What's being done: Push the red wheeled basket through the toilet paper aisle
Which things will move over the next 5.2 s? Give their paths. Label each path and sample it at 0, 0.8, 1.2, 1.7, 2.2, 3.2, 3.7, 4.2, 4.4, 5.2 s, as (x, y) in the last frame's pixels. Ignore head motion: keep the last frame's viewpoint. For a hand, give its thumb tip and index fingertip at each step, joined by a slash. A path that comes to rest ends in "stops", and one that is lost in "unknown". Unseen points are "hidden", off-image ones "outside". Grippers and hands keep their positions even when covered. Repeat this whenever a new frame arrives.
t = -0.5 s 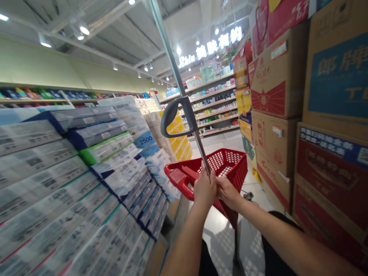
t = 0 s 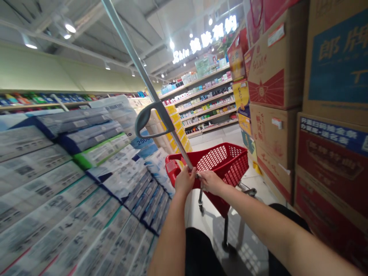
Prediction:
red wheeled shopping basket with pole: (217, 172) (222, 181) (223, 182) (221, 181) (221, 181) (220, 181) (218, 181) stops
small whitish wiping cloth: (198, 176) (188, 184) (190, 185) (186, 181) (188, 184) (198, 182) (200, 182) (201, 180) (194, 178) (208, 178)
left hand: (195, 168)/(192, 169) (181, 173)/(178, 180) stops
right hand: (200, 178)/(196, 178) (194, 191)/(188, 182) (195, 189)/(189, 182) (188, 176)/(188, 176) (189, 182)/(186, 180) (197, 183)/(194, 183) (199, 186)/(197, 183) (201, 186)/(196, 182) (194, 190)/(186, 180) (209, 183)/(203, 179)

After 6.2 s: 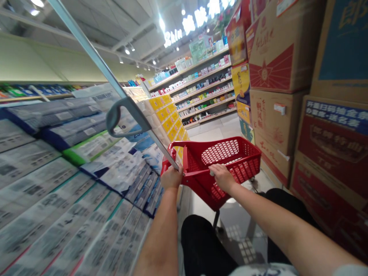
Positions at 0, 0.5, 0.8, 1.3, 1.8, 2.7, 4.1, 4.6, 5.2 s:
small whitish wiping cloth: (212, 172) (205, 173) (196, 174) (204, 172) (214, 169) (196, 178) (215, 173) (198, 178) (203, 183)
left hand: (179, 165)/(176, 171) (179, 165)/(175, 171) (179, 165)/(176, 171) (179, 165)/(176, 171) (180, 165)/(176, 170) (186, 166)/(183, 169) (189, 167)/(186, 170) stops
right hand: (216, 174)/(208, 170) (210, 176)/(203, 169) (201, 176)/(196, 171) (208, 174)/(202, 171) (215, 171)/(210, 168) (203, 179)/(194, 173) (218, 174)/(210, 170) (205, 179)/(198, 173) (208, 186)/(199, 180)

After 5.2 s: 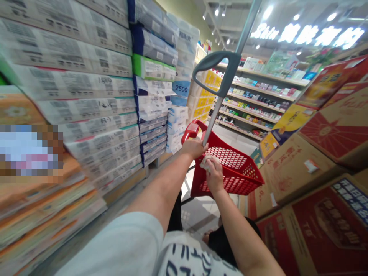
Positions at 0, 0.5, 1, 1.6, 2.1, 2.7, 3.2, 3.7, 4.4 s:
small whitish wiping cloth: (205, 163) (198, 167) (198, 169) (201, 171) (206, 164) (205, 164) (213, 169) (207, 165) (214, 169)
right hand: (208, 167)/(204, 158) (198, 172)/(195, 169) (200, 174)/(197, 171) (206, 174)/(202, 170) (209, 168)/(207, 163) (209, 169)/(208, 164) (211, 170)/(212, 167) (211, 169)/(211, 166) (214, 172)/(215, 169)

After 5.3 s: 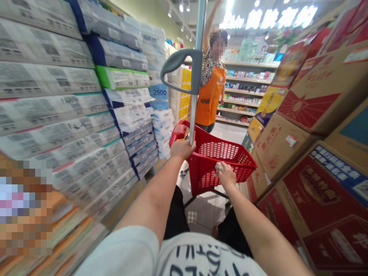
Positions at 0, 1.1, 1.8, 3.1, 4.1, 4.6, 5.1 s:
small whitish wiping cloth: (219, 167) hidden (220, 169) (205, 163) (226, 167) (230, 168) (242, 175)
left hand: (194, 142)/(188, 143) (194, 142)/(189, 143) (194, 142)/(188, 144) (194, 146)/(187, 147) (193, 145)/(183, 148) stops

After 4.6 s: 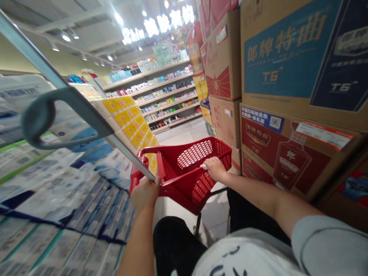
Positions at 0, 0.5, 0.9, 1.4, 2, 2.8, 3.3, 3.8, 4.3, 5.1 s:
red wheeled shopping basket with pole: (190, 173) (188, 177) (185, 172) (187, 176) (184, 175) (184, 170) (184, 173) (184, 172) (181, 170) (182, 177)
small whitish wiping cloth: (204, 166) (216, 163) (188, 174) (200, 169) (202, 164) (195, 171) (195, 167) (197, 165) (185, 166) (161, 174)
left hand: (156, 175)/(150, 185) (155, 177)/(148, 186) (153, 174)/(147, 183) (153, 176)/(147, 184) (153, 175)/(149, 184) (159, 173)/(155, 180) (150, 177)/(135, 175) (197, 171)/(194, 160) (186, 170)/(184, 163) (168, 175)/(168, 170)
right hand: (210, 167)/(206, 165) (220, 162)/(215, 161) (196, 176)/(186, 170) (207, 175)/(198, 167) (207, 169)/(198, 161) (195, 176)/(196, 164) (196, 169)/(195, 163) (194, 164)/(191, 162) (197, 164)/(201, 167) (180, 186)/(183, 189)

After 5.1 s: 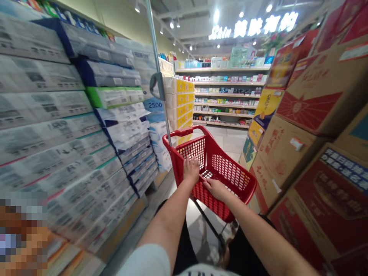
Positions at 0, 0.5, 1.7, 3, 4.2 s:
red wheeled shopping basket with pole: (210, 175) (215, 173) (220, 175) (213, 171) (217, 171)
small whitish wiping cloth: (193, 160) (191, 161) (197, 171) (196, 169) (213, 182)
left hand: (198, 165)/(199, 160) (188, 160)/(187, 155) (200, 172)/(199, 168) (195, 175)/(194, 168) (211, 183)/(209, 174)
right hand: (205, 182)/(205, 186) (204, 178)/(200, 173) (199, 172)/(197, 171) (202, 178)/(198, 175) (219, 179)/(221, 181)

